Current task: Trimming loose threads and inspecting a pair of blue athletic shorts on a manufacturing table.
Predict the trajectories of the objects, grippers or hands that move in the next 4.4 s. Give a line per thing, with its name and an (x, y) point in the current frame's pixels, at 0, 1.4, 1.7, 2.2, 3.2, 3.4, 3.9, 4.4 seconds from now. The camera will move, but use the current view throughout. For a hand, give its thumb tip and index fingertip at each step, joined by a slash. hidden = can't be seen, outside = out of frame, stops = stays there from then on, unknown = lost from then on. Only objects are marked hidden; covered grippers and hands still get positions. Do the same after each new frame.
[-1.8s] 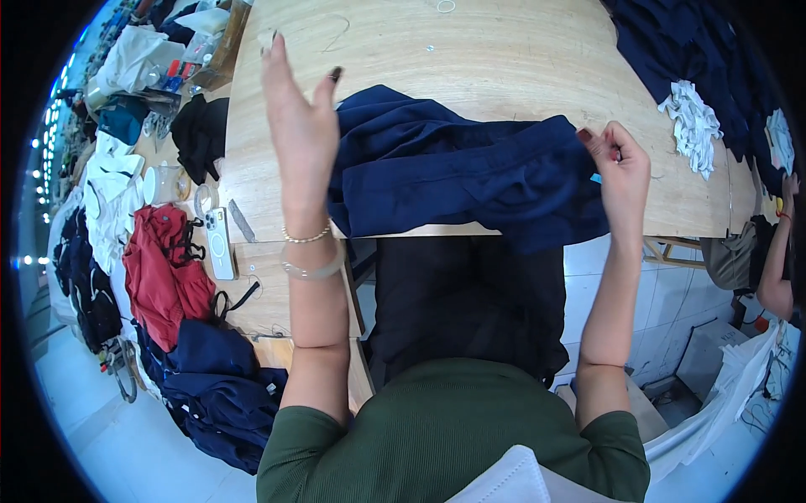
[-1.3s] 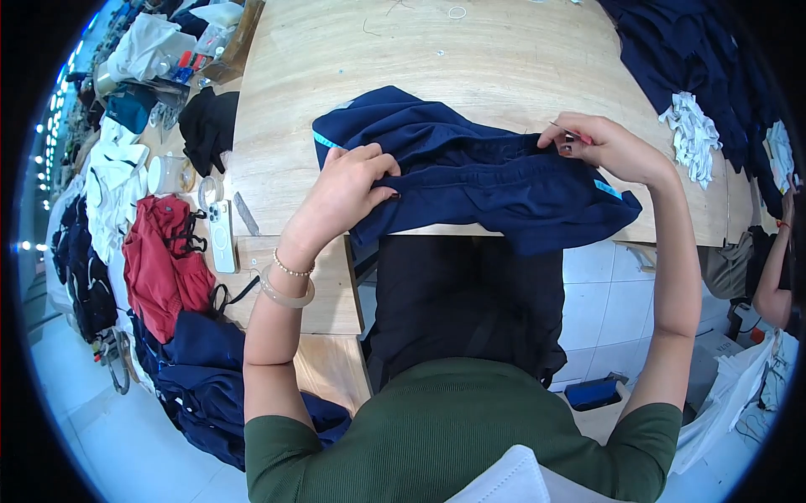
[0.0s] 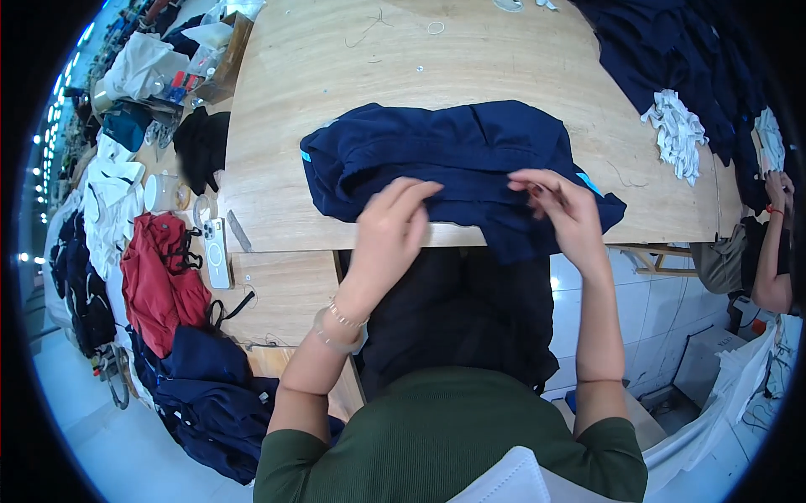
red-handled thread snips: (542, 195) (541, 171) (529, 179) (537, 187) (513, 189) (511, 190) (508, 190) (540, 188)
left hand: (413, 208)/(435, 185) (473, 156)/(473, 154) (474, 157)/(475, 156) (474, 180)/(478, 177) (476, 182)/(470, 184) (476, 182)/(471, 184) (476, 182)/(471, 184) (458, 166)/(459, 171)
right hand: (535, 195)/(515, 180) (539, 170)/(548, 173) (522, 179)/(539, 181) (533, 189)/(545, 189) (507, 195)/(520, 189) (507, 196)/(519, 189) (504, 196)/(515, 189) (537, 194)/(540, 187)

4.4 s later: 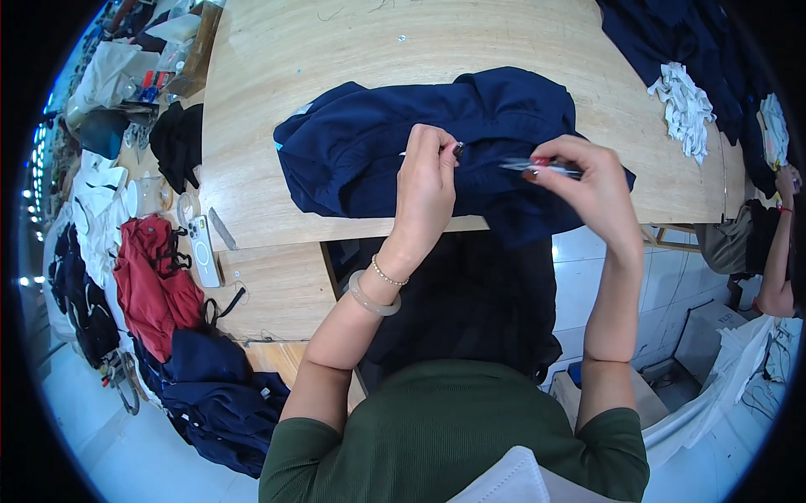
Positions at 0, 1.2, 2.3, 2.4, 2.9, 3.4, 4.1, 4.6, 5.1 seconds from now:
red-handled thread snips: (539, 166) (503, 168) (578, 162) (509, 135) (525, 128) (530, 136) (532, 131) (531, 128) (535, 119)
left hand: (447, 143)/(449, 148) (460, 147)/(451, 145) (447, 192)/(452, 181) (422, 169)/(428, 155) (445, 181)/(439, 168) (451, 207)/(443, 189) outside (425, 480)/(464, 445) (500, 388)/(496, 382)
right hand: (537, 172)/(539, 164) (492, 173)/(506, 169) (591, 147)/(560, 139) (532, 125)/(503, 133) (536, 122)/(513, 125) (545, 132)/(517, 131) (545, 127)/(518, 122) (544, 125)/(518, 119) (549, 120)/(522, 118)

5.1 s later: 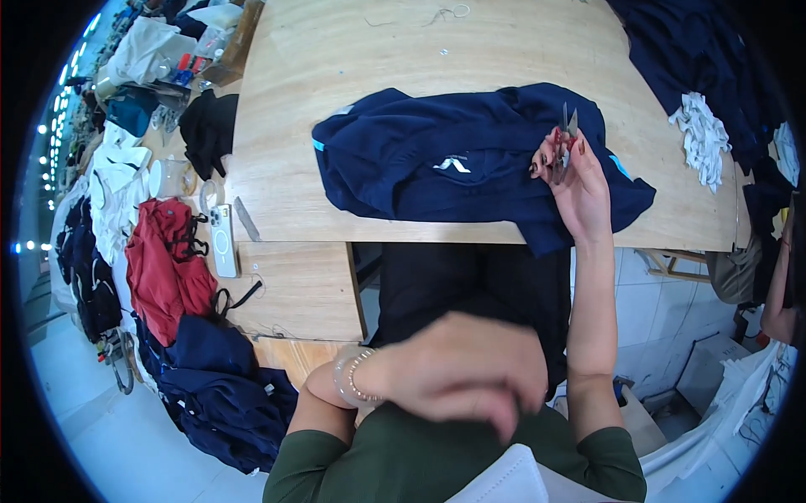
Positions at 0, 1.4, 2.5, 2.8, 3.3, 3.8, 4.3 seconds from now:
red-handled thread snips: (564, 141) (532, 176) (537, 155) (618, 139) (532, 163) (553, 203) (623, 164)
left hand: (527, 388)/(521, 384) (468, 214)/(477, 201) (465, 187)/(475, 205) (462, 184)/(473, 208) (463, 185)/(466, 209) (459, 186)/(468, 207) (462, 184)/(475, 206)
right hand: (577, 142)/(552, 139) (506, 174)/(520, 170) (513, 164)/(507, 169) (588, 134)/(576, 136) (504, 175)/(503, 183) (524, 194)/(518, 159) (597, 164)/(590, 165)

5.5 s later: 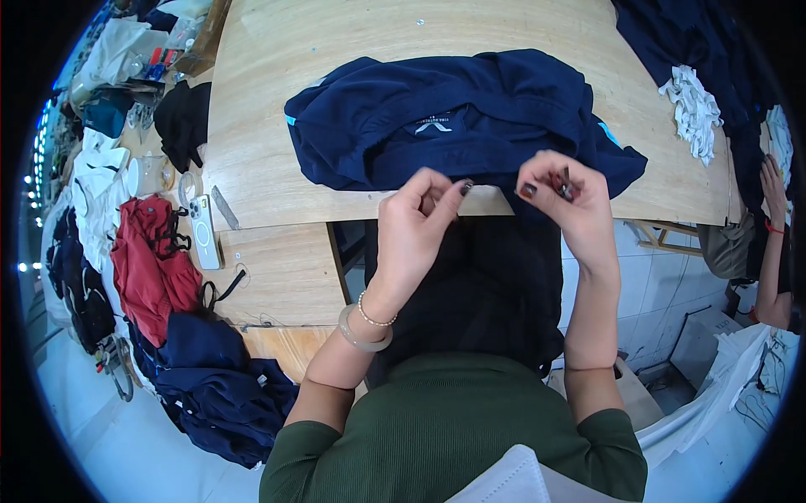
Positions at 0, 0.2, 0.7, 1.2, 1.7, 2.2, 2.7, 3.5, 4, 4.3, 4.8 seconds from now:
red-handled thread snips: (565, 186) (533, 135) (630, 136) (525, 167) (509, 171) (500, 169) (494, 172) (529, 156) (502, 156) (498, 155) (545, 135)
left hand: (463, 184)/(463, 192) (473, 164)/(473, 154) (481, 286)/(487, 280) (460, 202)/(469, 202) (459, 193)/(468, 198) (459, 191)/(469, 194) (457, 187)/(462, 169) (445, 161)/(456, 159) (447, 149)/(457, 149) (447, 147)/(457, 149) (378, 152)/(388, 147)
right hand: (520, 190)/(520, 190) (500, 144)/(497, 145) (613, 132)/(603, 136) (521, 179)/(530, 159) (505, 183)/(515, 161) (497, 184)/(505, 162) (492, 185)/(502, 164) (523, 163)/(534, 149) (504, 165)/(514, 149) (499, 162)/(511, 152) (541, 145)/(550, 133)

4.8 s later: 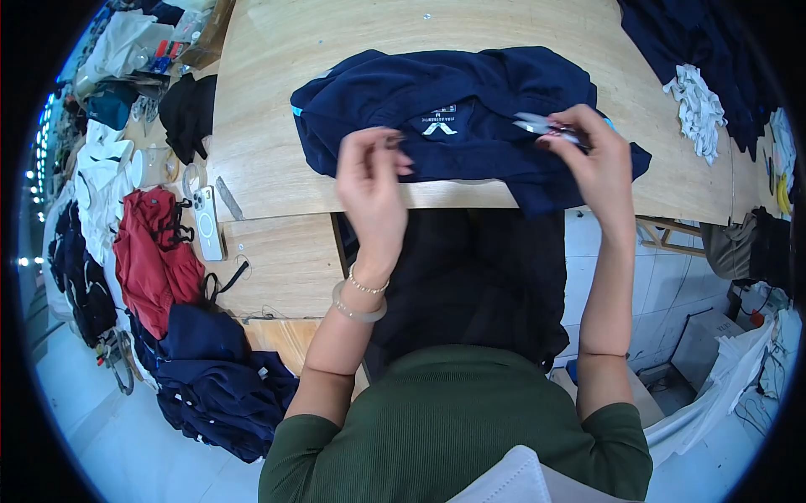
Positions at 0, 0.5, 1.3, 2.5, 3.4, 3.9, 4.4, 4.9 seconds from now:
red-handled thread snips: (552, 128) (571, 143) (560, 142) (514, 164) (544, 163) (518, 167) (534, 165) (549, 164)
left hand: (385, 142)/(395, 137) (470, 155)/(470, 148) (469, 178)/(451, 152) (463, 135)/(462, 122) (478, 179)/(483, 153) (476, 149)/(473, 146) (478, 150)/(475, 146) (461, 156)/(459, 146)
right hand: (547, 138)/(556, 127) (559, 146)/(567, 136) (546, 145)/(555, 137) (508, 169)/(524, 160) (534, 170)/(550, 164) (513, 174)/(529, 165) unknown

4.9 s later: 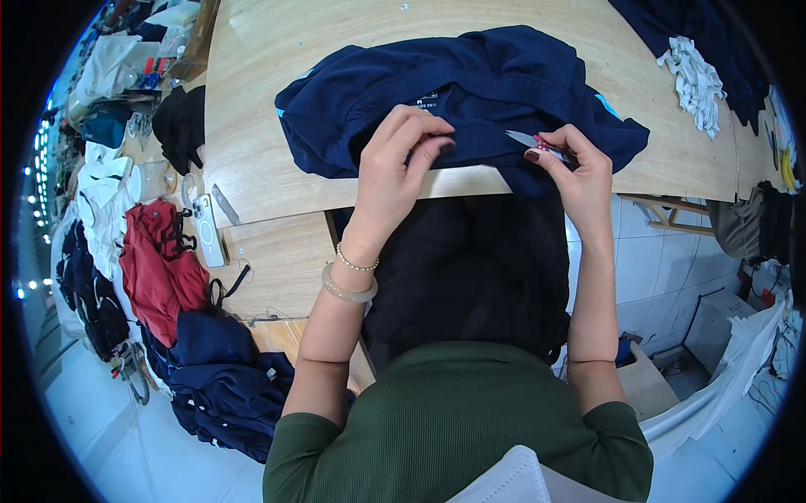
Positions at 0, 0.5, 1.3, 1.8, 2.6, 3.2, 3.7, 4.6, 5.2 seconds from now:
red-handled thread snips: (542, 146) (512, 154) (506, 152) (500, 150) (497, 147) (538, 135) (500, 148) (541, 90) (556, 86)
left hand: (447, 144)/(444, 134) (452, 136)/(448, 130) (456, 128)/(456, 113) (453, 125)/(453, 113) (448, 123)/(450, 113) (425, 140)/(422, 127) (445, 126)/(445, 125) (479, 147)/(476, 121) (447, 121)/(440, 104)
right hand: (534, 151)/(544, 147) (507, 162)/(521, 149) (502, 160)/(516, 145) (499, 160)/(510, 145) (494, 155)/(509, 141) (527, 143)/(541, 137) (497, 158)/(511, 143) (537, 96)/(523, 92) (541, 89)/(531, 87)

